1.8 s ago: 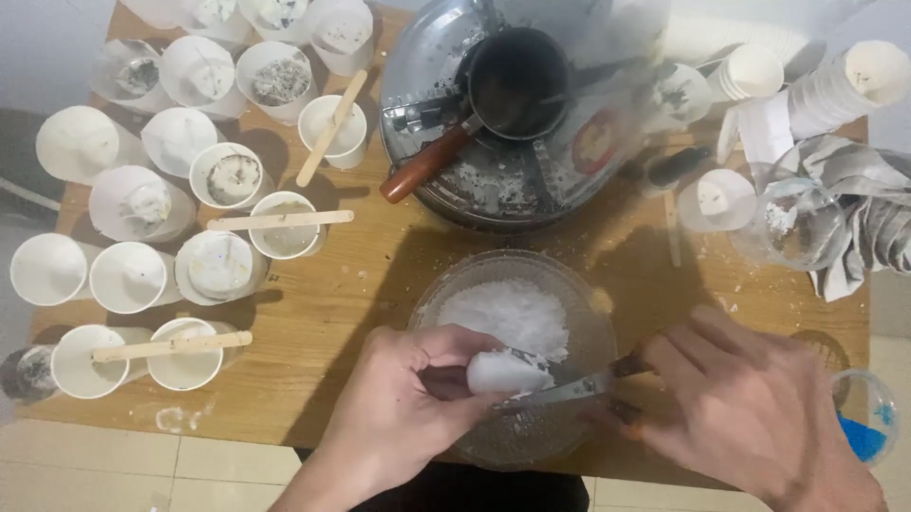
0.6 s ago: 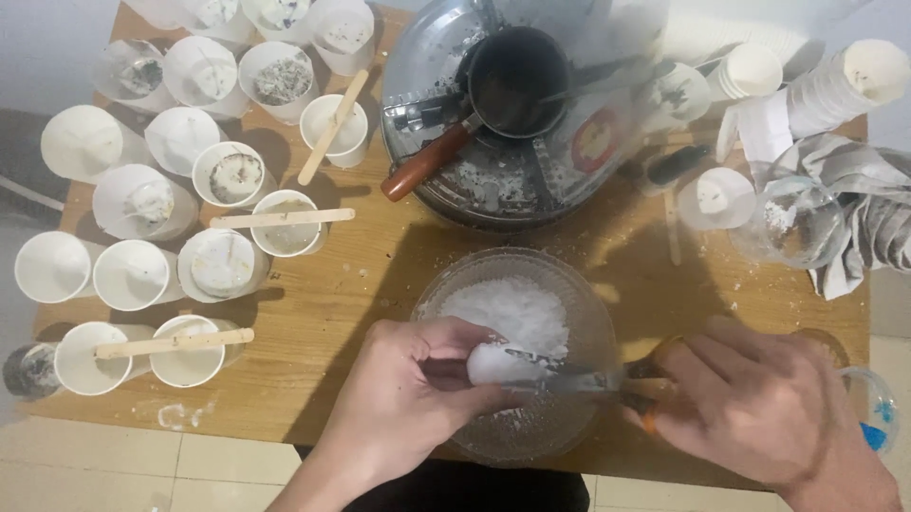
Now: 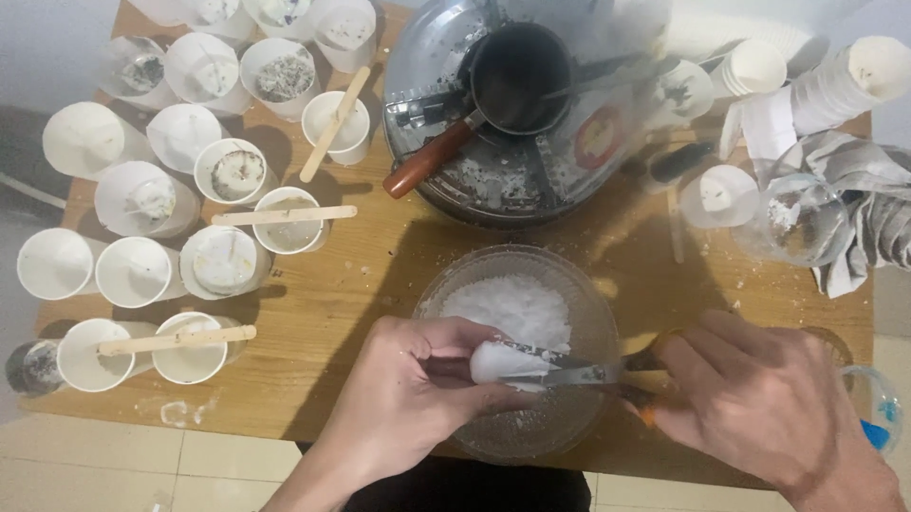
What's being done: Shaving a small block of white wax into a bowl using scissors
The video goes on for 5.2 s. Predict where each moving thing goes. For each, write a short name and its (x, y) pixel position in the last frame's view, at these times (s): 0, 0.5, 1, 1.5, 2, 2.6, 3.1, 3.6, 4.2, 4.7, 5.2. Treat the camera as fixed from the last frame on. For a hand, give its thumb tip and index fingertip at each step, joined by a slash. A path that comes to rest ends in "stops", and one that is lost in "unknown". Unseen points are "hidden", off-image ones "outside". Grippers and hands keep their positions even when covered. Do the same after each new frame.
white wax block: (505, 363) (503, 358) (503, 342) (500, 347) (512, 349) (497, 353) (497, 348) (495, 350) (501, 350) (514, 350) (520, 348)
orange-handled scissors: (601, 374) (607, 371) (595, 384) (598, 401) (605, 395) (594, 398) (600, 392) (600, 401) (604, 393) (616, 388) (617, 381)
left hand: (540, 399)/(532, 362) (534, 390)/(518, 361) (499, 360)/(485, 324) (503, 361)/(479, 327) (512, 361)/(498, 336) (502, 360)/(487, 338) (494, 362)/(480, 338) (502, 355)/(481, 335) (509, 353)/(490, 334) (519, 351)/(509, 327) (518, 363)/(502, 334)
right hand: (627, 376)/(691, 381) (649, 367)/(692, 374) (580, 426)/(645, 411) (588, 435)/(652, 428) (590, 431)/(634, 406) (588, 427)/(672, 445) (592, 438)/(638, 397) (620, 433)/(629, 392) (610, 429)/(632, 394) (609, 426)/(659, 399) (598, 432)/(660, 404)

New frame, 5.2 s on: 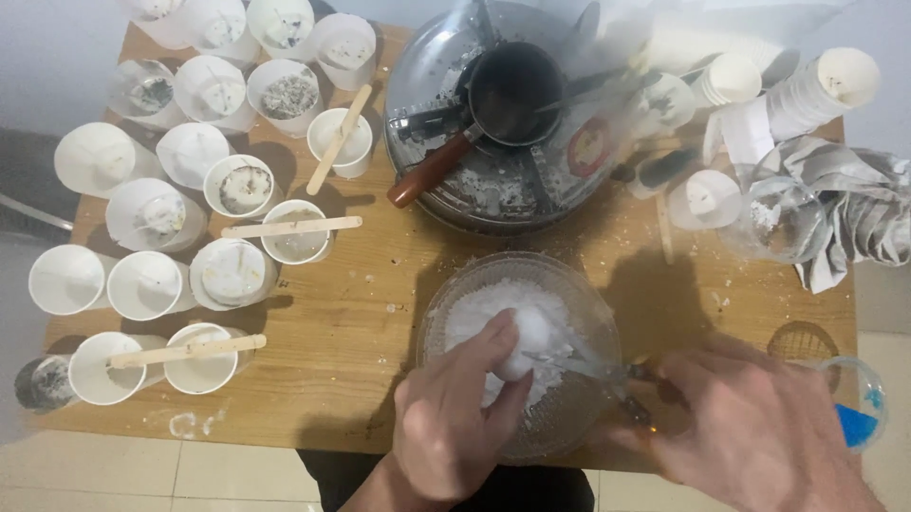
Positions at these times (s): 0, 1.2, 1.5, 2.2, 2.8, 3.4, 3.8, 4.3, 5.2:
white wax block: (522, 344) (497, 347) (506, 351) (502, 343) (518, 349) (510, 341) (528, 334) (527, 355) (524, 365)
orange-handled scissors: (615, 377) (620, 380) (612, 379) (613, 385) (636, 379) (654, 387) (661, 386) (582, 381) (582, 391)
left hand: (521, 359)/(505, 331) (499, 354)/(489, 330) (505, 358)/(496, 334) (503, 356)/(487, 307) (544, 366)/(525, 328) (559, 336)/(543, 303) (579, 346)/(566, 324) (535, 376)/(517, 350) (531, 394)/(497, 364)
right hand: (599, 427)/(657, 397) (647, 394)/(701, 413) (608, 417)/(671, 406) (606, 421)/(677, 403) (609, 412)/(681, 406) (610, 423)/(678, 407) (614, 425)/(682, 411) (572, 403)/(637, 386) (563, 428)/(634, 409)

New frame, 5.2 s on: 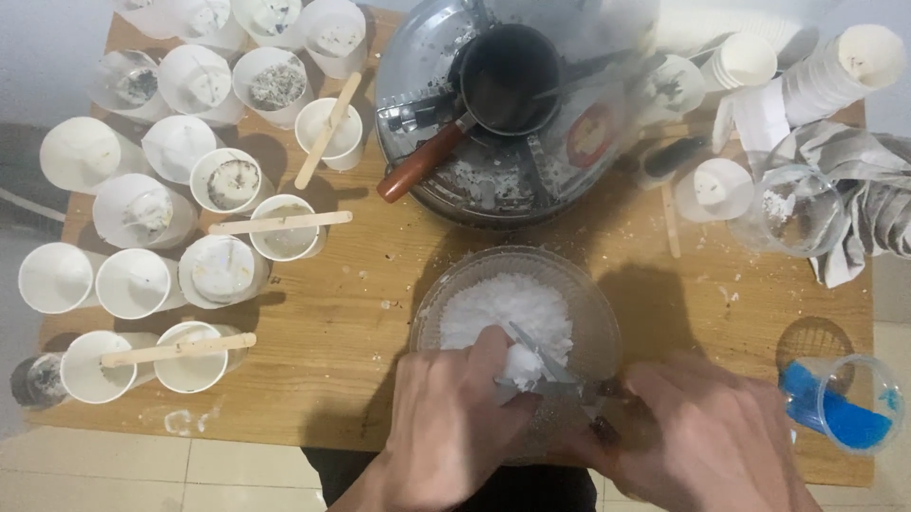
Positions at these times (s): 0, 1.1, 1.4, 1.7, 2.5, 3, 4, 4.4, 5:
white wax block: (521, 366) (518, 364) (510, 352) (506, 346) (511, 357) (500, 345) (511, 354) (511, 356) (491, 353)
orange-handled scissors: (582, 391) (585, 404) (589, 402) (588, 397) (580, 397) (580, 397) (577, 391) (582, 393) (627, 374)
left hand: (529, 395)/(494, 364) (516, 390)/(492, 367) (516, 371)/(484, 359) (515, 357)/(479, 350) (509, 372)/(491, 352) (505, 360)/(472, 353) (495, 380)/(482, 353) (497, 374)/(477, 366) (489, 323)/(460, 373)
right hand: (561, 429)/(635, 410) (552, 451)/(637, 435) (571, 438)/(656, 440) (570, 433)/(617, 427) (550, 450)/(631, 435) (562, 431)/(639, 460) (562, 432)/(644, 448) (595, 432)/(640, 437) (625, 410)/(698, 435)

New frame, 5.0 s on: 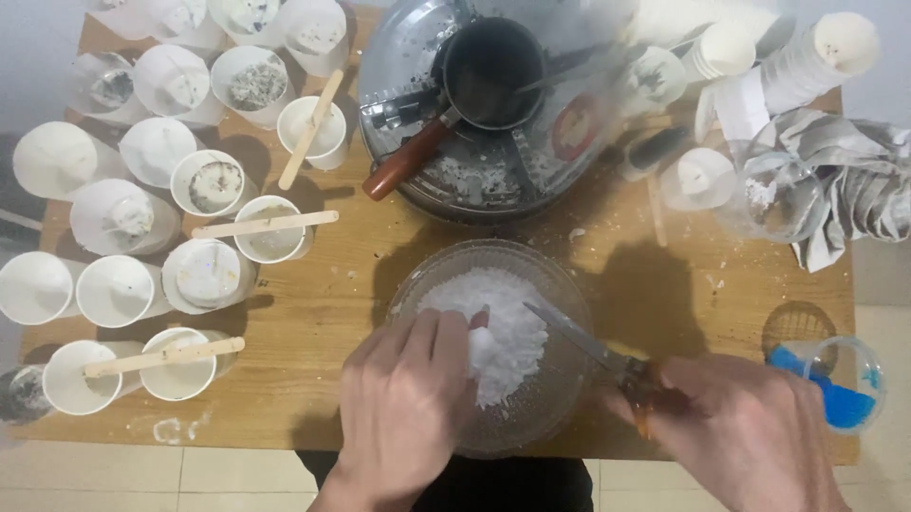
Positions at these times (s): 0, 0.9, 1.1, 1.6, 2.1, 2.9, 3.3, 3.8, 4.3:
orange-handled scissors: (615, 363) (538, 361) (530, 361) (525, 381) (494, 388) (468, 383) (472, 383) (484, 386) (487, 390)
left hand: (477, 316)/(449, 367) (516, 338)/(518, 323) (509, 323)/(506, 325) (495, 344)/(508, 336) (472, 377)/(479, 349) (451, 354)/(459, 349) (460, 353)/(469, 352) (471, 355)/(478, 352) (469, 360)/(481, 355)
right hand: (614, 398)/(685, 419) (584, 432)/(568, 366) (683, 247)/(665, 243) (586, 231)/(604, 248) (609, 241)/(610, 253) (529, 257)/(563, 250) (574, 234)/(598, 223) (558, 262)/(584, 206) (566, 279)/(578, 204)

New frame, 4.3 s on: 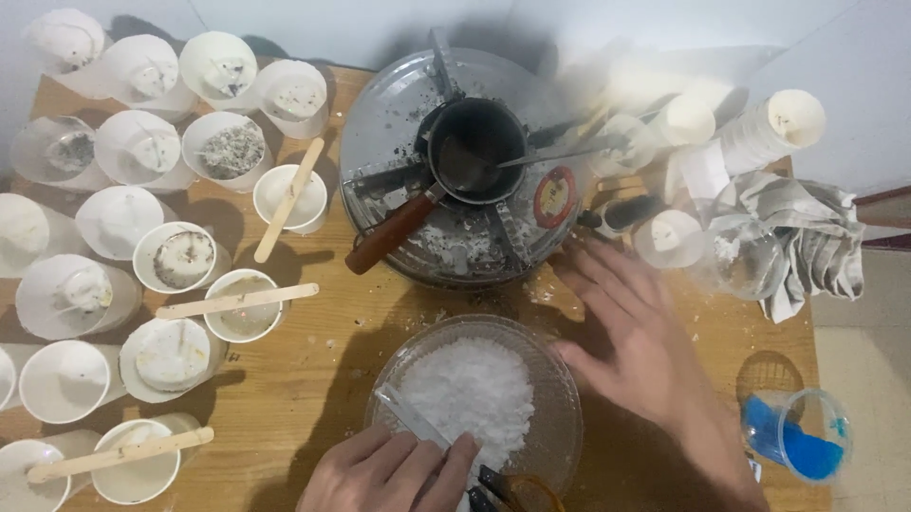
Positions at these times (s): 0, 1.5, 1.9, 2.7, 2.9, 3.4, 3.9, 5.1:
orange-handled scissors: (475, 481) (478, 480) (483, 481) (489, 475) (488, 475) (492, 476) (495, 474) (523, 421)
left hand: (456, 447)/(468, 440) (470, 441)/(476, 443) (477, 462)/(476, 443) (472, 450)/(482, 438) (491, 485)/(477, 439) (492, 466)/(482, 440) (489, 463)/(486, 438) (485, 389)/(483, 433)
right hand: (549, 349)/(558, 271) (537, 306)/(542, 294) (567, 309)/(575, 304) (557, 325)/(558, 300) (553, 317)/(561, 311) (552, 383)/(546, 379) (586, 344)/(583, 329) (571, 460)/(561, 416)

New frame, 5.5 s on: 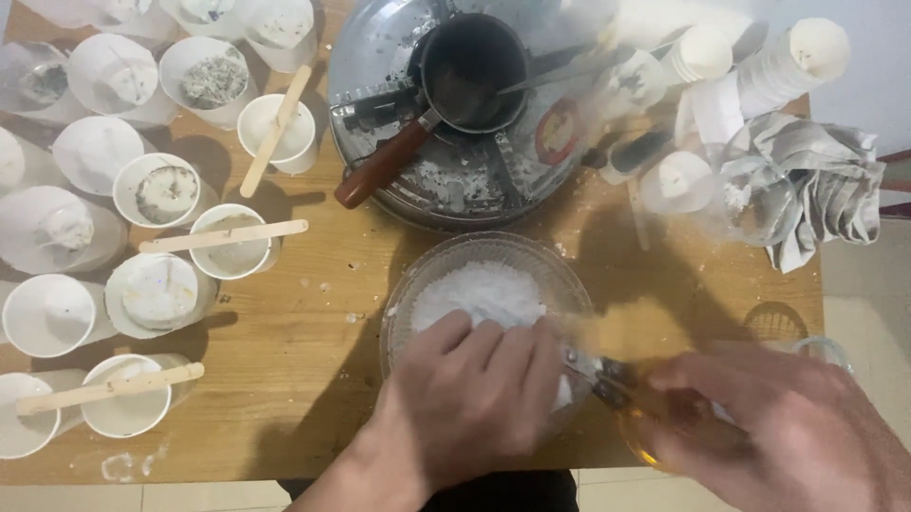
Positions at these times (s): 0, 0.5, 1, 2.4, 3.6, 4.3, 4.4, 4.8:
orange-handled scissors: (592, 373) (667, 403) (607, 389) (617, 392) (613, 393) (619, 372) (623, 370) (615, 373)
left hand: (562, 331)/(537, 348) (464, 322)/(475, 323) (472, 318)/(448, 350) (471, 310)/(443, 346) stops
right hand: (641, 429)/(650, 392) (731, 431)/(736, 414) (655, 416)/(695, 399) (650, 424)/(685, 394) (659, 427)/(653, 404) (667, 425)/(715, 391) (668, 412)/(707, 392) (661, 415)/(713, 399)

